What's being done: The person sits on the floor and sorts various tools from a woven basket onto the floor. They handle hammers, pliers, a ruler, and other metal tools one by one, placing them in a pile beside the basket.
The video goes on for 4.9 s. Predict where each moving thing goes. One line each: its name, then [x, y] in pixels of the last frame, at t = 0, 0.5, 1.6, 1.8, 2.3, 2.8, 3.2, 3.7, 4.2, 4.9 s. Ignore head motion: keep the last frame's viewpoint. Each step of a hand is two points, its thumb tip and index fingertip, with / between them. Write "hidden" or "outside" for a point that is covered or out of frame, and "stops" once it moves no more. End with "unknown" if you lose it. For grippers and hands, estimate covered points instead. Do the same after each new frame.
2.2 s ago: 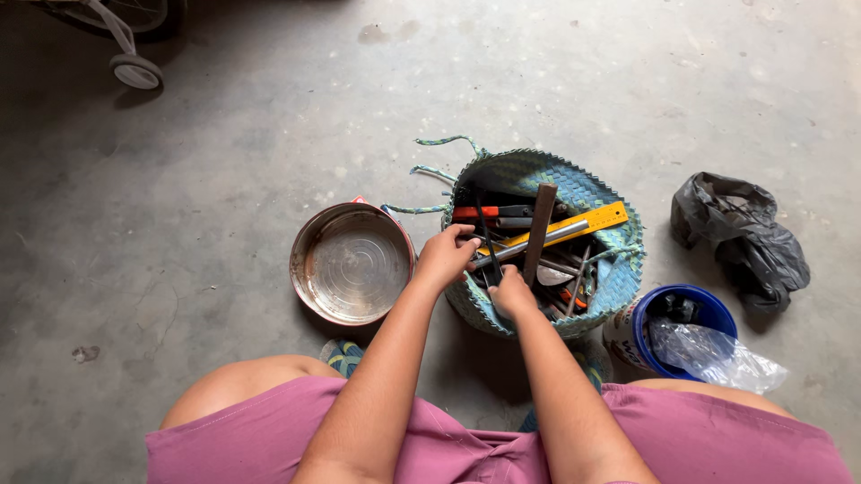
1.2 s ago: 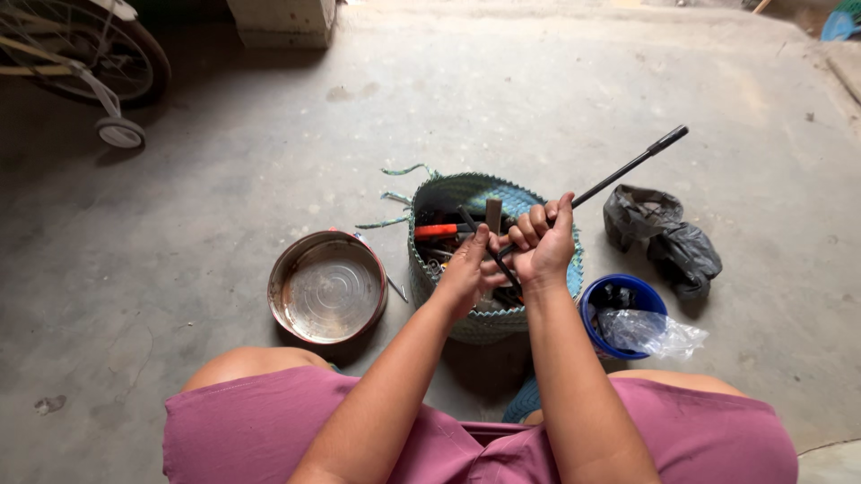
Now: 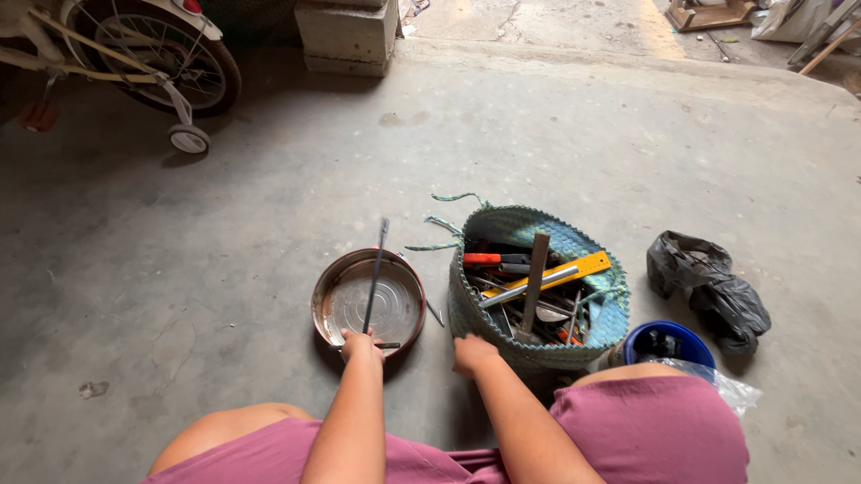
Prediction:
wooden-handled sledge hammer: [534, 286] [534, 286] [534, 286] [534, 286] [534, 286] [540, 285] [539, 280] [518, 282] [555, 271] [553, 257]
left hand: [340, 329]/[363, 333] [348, 321]/[363, 328] [370, 302]/[373, 319] [372, 301]/[373, 315] [419, 271]/[413, 267] [490, 315]/[490, 309] [481, 315]/[483, 310] [481, 315]/[482, 310] [489, 285]/[487, 265] [522, 291]/[519, 247]
right hand: [455, 370]/[458, 349] [448, 373]/[451, 357] [452, 363]/[455, 349] [452, 364]/[456, 350] [449, 295]/[446, 286] [491, 323]/[505, 314] [500, 316]/[525, 303] [505, 299]/[524, 298] [532, 265]/[540, 277] [644, 218]/[617, 221]

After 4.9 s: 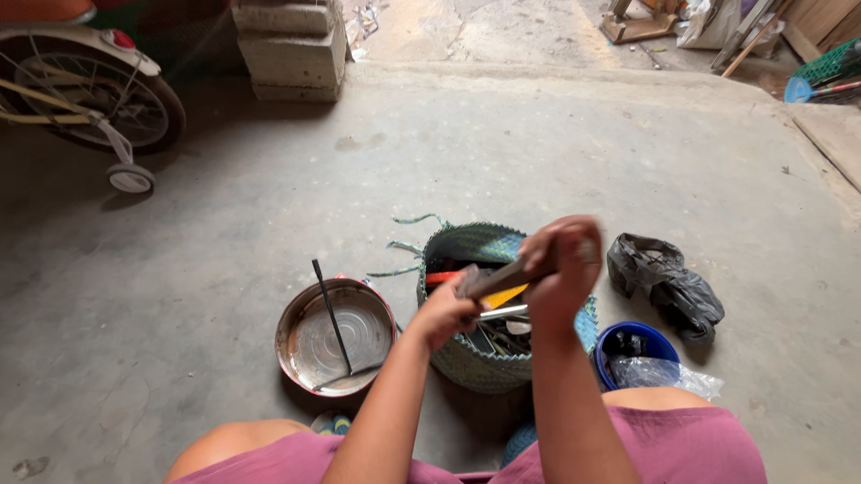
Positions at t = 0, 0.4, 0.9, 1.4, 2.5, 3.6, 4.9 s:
black T-handle socket wrench: [332, 317] [332, 317] [332, 317] [332, 317] [245, 352] [223, 299] [369, 265]
wooden-handled sledge hammer: [504, 277] [455, 278] [375, 334] [368, 317] [342, 314] [378, 302] [374, 266]
round rusty metal pan: [336, 337] [336, 337] [336, 337] [333, 332] [275, 358] stops
shiny chrome socket wrench: [503, 312] [503, 312] [503, 312] [503, 312] [503, 312] [503, 312] [484, 317]
left hand: [488, 308]/[481, 265] [381, 254]/[390, 244] [318, 334]/[330, 338] [356, 387]/[352, 387] [334, 377]/[331, 377] [271, 330]/[259, 316] [419, 264]/[390, 244]
right hand: [580, 233]/[559, 237] [502, 231]/[520, 215] [395, 352]/[412, 340] [376, 337]/[392, 344] [360, 329]/[361, 341] [385, 339]/[386, 313] [452, 308]/[460, 311]

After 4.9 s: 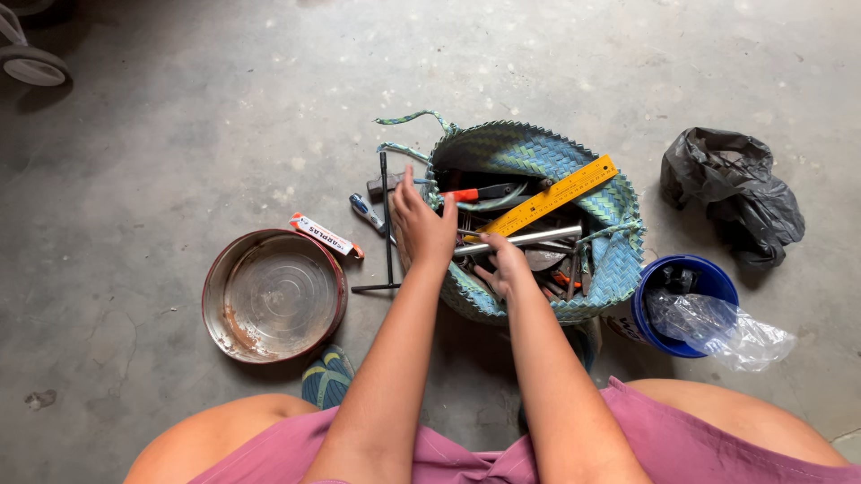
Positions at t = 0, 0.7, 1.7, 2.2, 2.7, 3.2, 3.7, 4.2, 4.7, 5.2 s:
shiny chrome socket wrench: [519, 239] [517, 146] [393, 216] [397, 205] [374, 243] stops
dull steel T-handle wrench: [525, 242] [525, 242] [518, 236] [500, 238] [505, 236] [515, 246] [582, 155] [383, 233] [381, 250] [389, 266]
left hand: [445, 193]/[405, 166] [419, 176]/[390, 161] [373, 259]/[390, 261] [383, 218]/[356, 244] [412, 163]/[386, 144] [431, 147]/[420, 124] [461, 175]/[474, 168] [355, 183]/[363, 180] [385, 234]/[375, 218] [389, 243]/[367, 222]
right hand: [483, 235]/[491, 234] [487, 179]/[497, 166] [475, 233]/[483, 222] [483, 248]/[503, 223] [495, 264]/[499, 228] [492, 242]/[497, 238] [580, 134]/[552, 170] [395, 276]/[359, 225] [473, 258]/[482, 247] [484, 239]/[496, 225]

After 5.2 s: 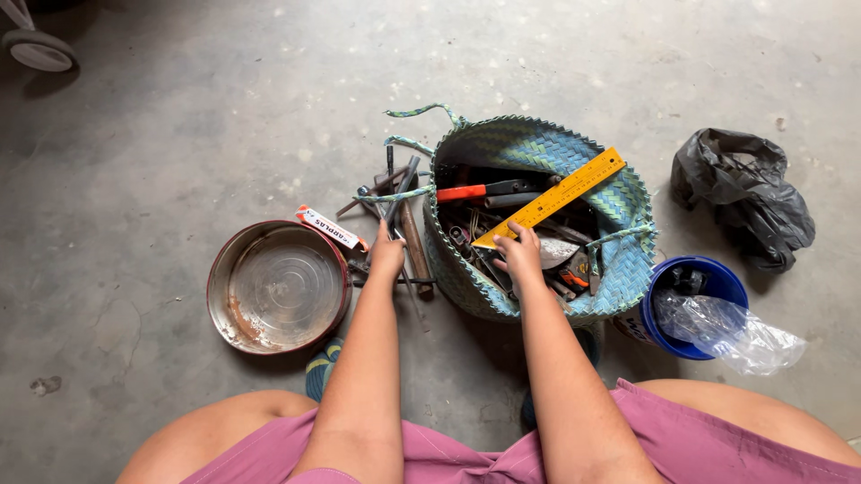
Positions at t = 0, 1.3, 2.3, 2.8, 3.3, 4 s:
dull steel T-handle wrench: [401, 262] [383, 360] stops
yellow try square: [550, 200] [391, 124] [390, 221] stops
orange-handled rivet pliers: [484, 190] [484, 190] [484, 190] [484, 190] [487, 202] [500, 212]
left hand: [403, 240]/[381, 218] [350, 183]/[356, 170] [382, 178]/[369, 156] [469, 211]/[475, 175] [458, 217]/[455, 208] [498, 229]/[473, 215]
right hand: [498, 238]/[510, 224] [443, 202]/[433, 180] [483, 265]/[479, 262] [479, 266]/[480, 260] [477, 266]/[481, 260] [524, 217]/[509, 221]

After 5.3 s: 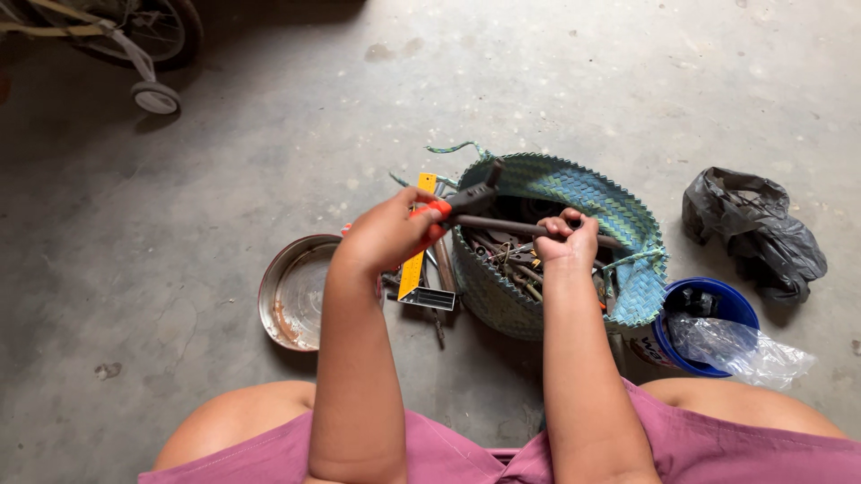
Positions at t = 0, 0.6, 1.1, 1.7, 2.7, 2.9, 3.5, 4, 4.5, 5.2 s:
orange-handled rivet pliers: [448, 207] [439, 196] [434, 184] [426, 243] [380, 273] [381, 275] [388, 275] [365, 231] [335, 144] [328, 145]
mallet with grey pipe handle: [568, 225] [636, 130] [611, 131] [462, 94] [432, 185] [425, 197] [424, 210] [426, 222] stops
ball-peen hammer with thin metal handle: [518, 229] [534, 194] [509, 186] [438, 211] [426, 234] [426, 237] [428, 243] [424, 241] [393, 212] [389, 205]
left hand: [442, 208]/[443, 206] [423, 216]/[428, 199] [415, 201]/[421, 188] [420, 231]/[436, 255] [389, 280]/[389, 282] [390, 280]/[389, 282] [395, 280]/[395, 283] [374, 238]/[354, 223] [361, 189]/[307, 153] [346, 210]/[310, 133]
right hand: [583, 213]/[577, 217] [607, 145]/[601, 152] [584, 136]/[583, 148] [452, 181]/[454, 163] [443, 194]/[439, 203] [444, 197]/[439, 205] [447, 215]/[445, 201] [493, 229]/[491, 229] [431, 239]/[444, 237] [461, 227]/[472, 222]

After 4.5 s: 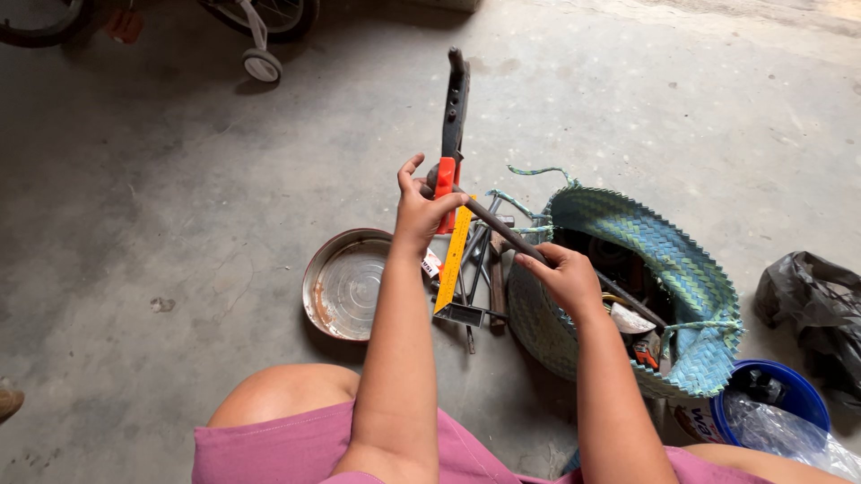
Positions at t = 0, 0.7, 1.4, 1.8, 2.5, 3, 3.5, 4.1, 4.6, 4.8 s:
orange-handled rivet pliers: [451, 151] [459, 150] [470, 161] [457, 140] [454, 185] [506, 220] [491, 254] [487, 280] stops
ball-peen hammer with thin metal handle: [495, 225] [512, 216] [504, 215] [478, 213] [462, 240] [487, 221] [460, 207] [451, 230] [503, 242] [512, 255]
left hand: [465, 197]/[421, 154] [460, 212]/[444, 136] [460, 192]/[417, 129] [436, 169]/[414, 147] [444, 186]/[427, 175] [489, 216]/[497, 191] [467, 179]/[473, 151] [455, 175]/[445, 158] [480, 183]/[445, 151] [491, 194]/[462, 164]
right hand: [516, 259]/[526, 260] [565, 253]/[571, 252] [549, 249]/[561, 239] [518, 248]/[531, 242] [497, 247]/[476, 249] [507, 215]/[489, 216] [492, 270]/[489, 265] [481, 252]/[465, 269] [504, 271]/[495, 292] [509, 278]/[504, 296]

